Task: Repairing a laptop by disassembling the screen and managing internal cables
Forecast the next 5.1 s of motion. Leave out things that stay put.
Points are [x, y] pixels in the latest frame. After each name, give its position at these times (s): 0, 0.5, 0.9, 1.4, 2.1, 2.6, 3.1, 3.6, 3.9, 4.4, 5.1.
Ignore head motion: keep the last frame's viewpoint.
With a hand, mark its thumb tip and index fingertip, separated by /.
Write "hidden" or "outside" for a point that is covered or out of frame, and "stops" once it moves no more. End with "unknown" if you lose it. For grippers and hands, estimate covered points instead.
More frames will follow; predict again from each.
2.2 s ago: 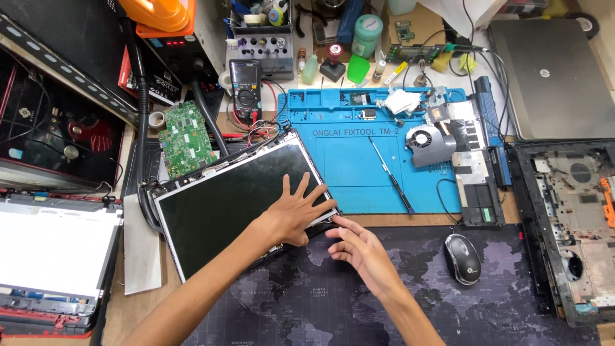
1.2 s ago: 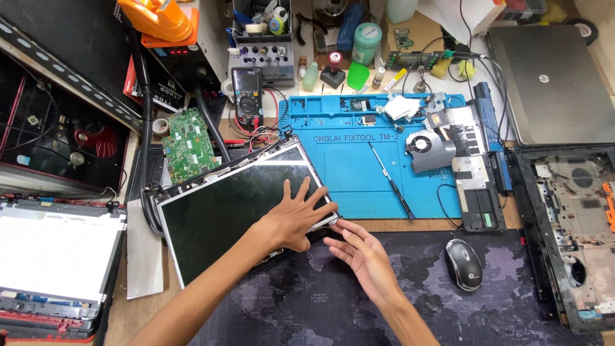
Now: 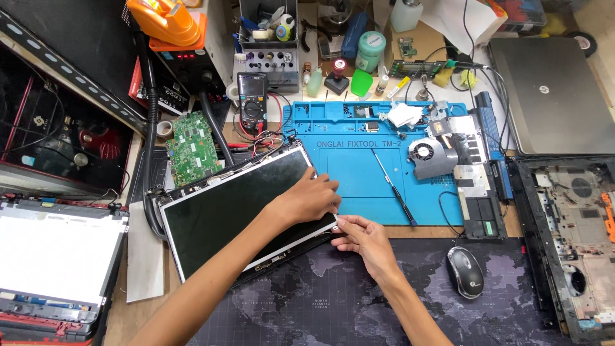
black-handled precision screwdriver: [393, 186] [393, 186] [393, 186] [395, 189] [444, 183] [387, 194] [386, 193] [389, 193] [391, 190] stops
left hand: [336, 213]/[329, 209] [338, 213]/[329, 207] [336, 213]/[329, 209] [336, 215]/[328, 210] [335, 213]/[328, 208] [336, 213]/[330, 208] [336, 211]/[328, 208] [336, 211]/[328, 207] [337, 212]/[333, 203] [341, 204]/[337, 203] [340, 197]/[340, 201]
right hand: [338, 222]/[336, 220] [338, 222]/[337, 219] [342, 221]/[341, 218] [398, 211]/[408, 207] [475, 183]/[478, 173] [408, 185]/[429, 174] [405, 184]/[426, 173] [411, 184]/[431, 175] [416, 185]/[437, 177] stops

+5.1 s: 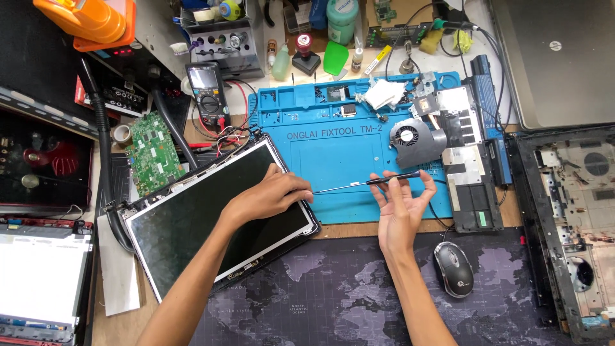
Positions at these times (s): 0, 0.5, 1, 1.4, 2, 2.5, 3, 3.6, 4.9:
left hand: [309, 198]/[312, 202] [310, 201]/[308, 206] [311, 214]/[304, 211] [310, 215]/[299, 210] stops
right hand: [395, 180]/[421, 172] [393, 181]/[419, 175] [404, 179]/[428, 170] [396, 181]/[421, 169] [387, 182]/[413, 167] [385, 181]/[413, 170] [389, 178]/[407, 167] [387, 178]/[408, 171] [397, 179]/[414, 175]

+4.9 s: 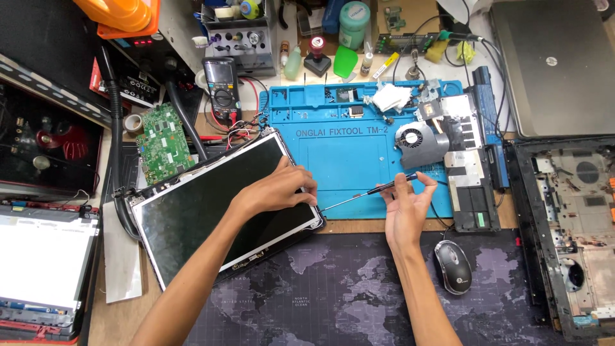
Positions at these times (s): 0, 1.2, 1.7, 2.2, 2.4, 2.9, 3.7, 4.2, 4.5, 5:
laptop screen assembly: [224, 209] [224, 209] [224, 209] [224, 209] [224, 209] [224, 209] [228, 213] [226, 215] [225, 222] [222, 226]
black-handled precision screwdriver: [372, 191] [373, 191] [372, 192] [374, 193] [373, 193] [372, 195] [336, 320] [307, 313] [309, 317] [311, 322]
left hand: [315, 209]/[306, 204] [315, 207]/[306, 203] [317, 211]/[306, 203] [304, 208]/[306, 206] [304, 207]/[306, 206] [296, 214]/[302, 189] [237, 161]/[227, 148] [243, 165]/[232, 151] [245, 171]/[244, 148] [243, 183]/[230, 121]
right hand: [403, 178]/[418, 174] [400, 180]/[420, 172] [400, 181]/[421, 172] [402, 181]/[421, 173] [403, 181]/[420, 173] [400, 182]/[418, 173] [295, 282]/[288, 266] [279, 279]/[273, 263] [282, 282]/[273, 271] [281, 282]/[273, 277]

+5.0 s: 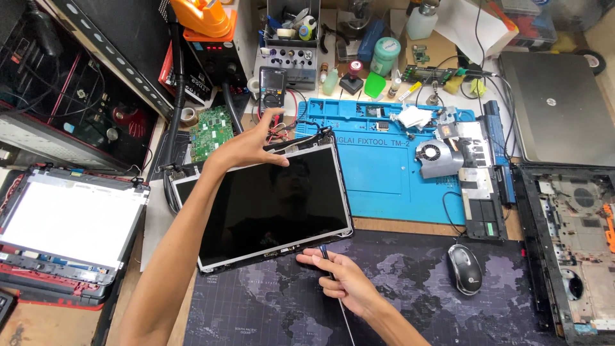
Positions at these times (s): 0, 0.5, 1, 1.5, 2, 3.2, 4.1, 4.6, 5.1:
laptop screen assembly: [263, 205] [266, 207] [313, 200] [342, 207] [352, 199] [359, 177] [423, 170] [381, 187] [353, 190]
black-handled precision screwdriver: [338, 296] [337, 296] [388, 230] [416, 234] [418, 189] [429, 150] [485, 145] [440, 147] [391, 145]
left hand: [291, 166]/[284, 115] [290, 163]/[276, 152] [292, 148]/[281, 139] [301, 178]/[293, 174] [299, 203]/[291, 195] [299, 191]/[298, 185] [261, 176]/[264, 184] [296, 219]/[296, 231] [299, 219]/[289, 242]
right hand: [315, 257]/[304, 255] [312, 259]/[302, 253] [367, 225]/[371, 229] [388, 205]/[394, 200] [391, 175]/[393, 168] [406, 156]/[408, 153] [470, 142]/[461, 147] [423, 149]/[418, 147] [369, 145]/[383, 153]

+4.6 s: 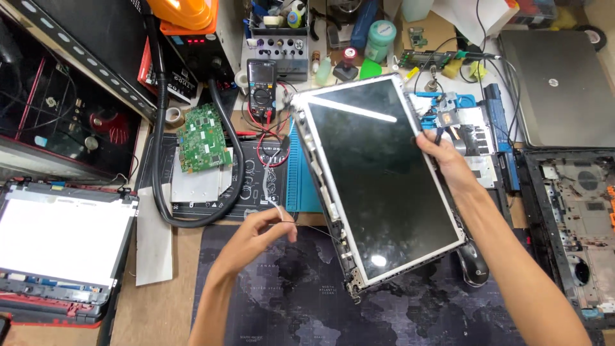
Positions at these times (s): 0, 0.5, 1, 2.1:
laptop screen assembly: [380, 183] [351, 190] [341, 185] [340, 185]
black-handled precision screwdriver: [439, 137] [390, 139] [378, 132] [367, 131]
left hand: [294, 226]/[295, 238] [297, 223]/[288, 247] [302, 230]/[298, 246] [319, 222]/[318, 243]
right hand: [422, 140]/[417, 138] [366, 140]/[381, 148] [356, 148]/[383, 143] [350, 146]/[370, 141]

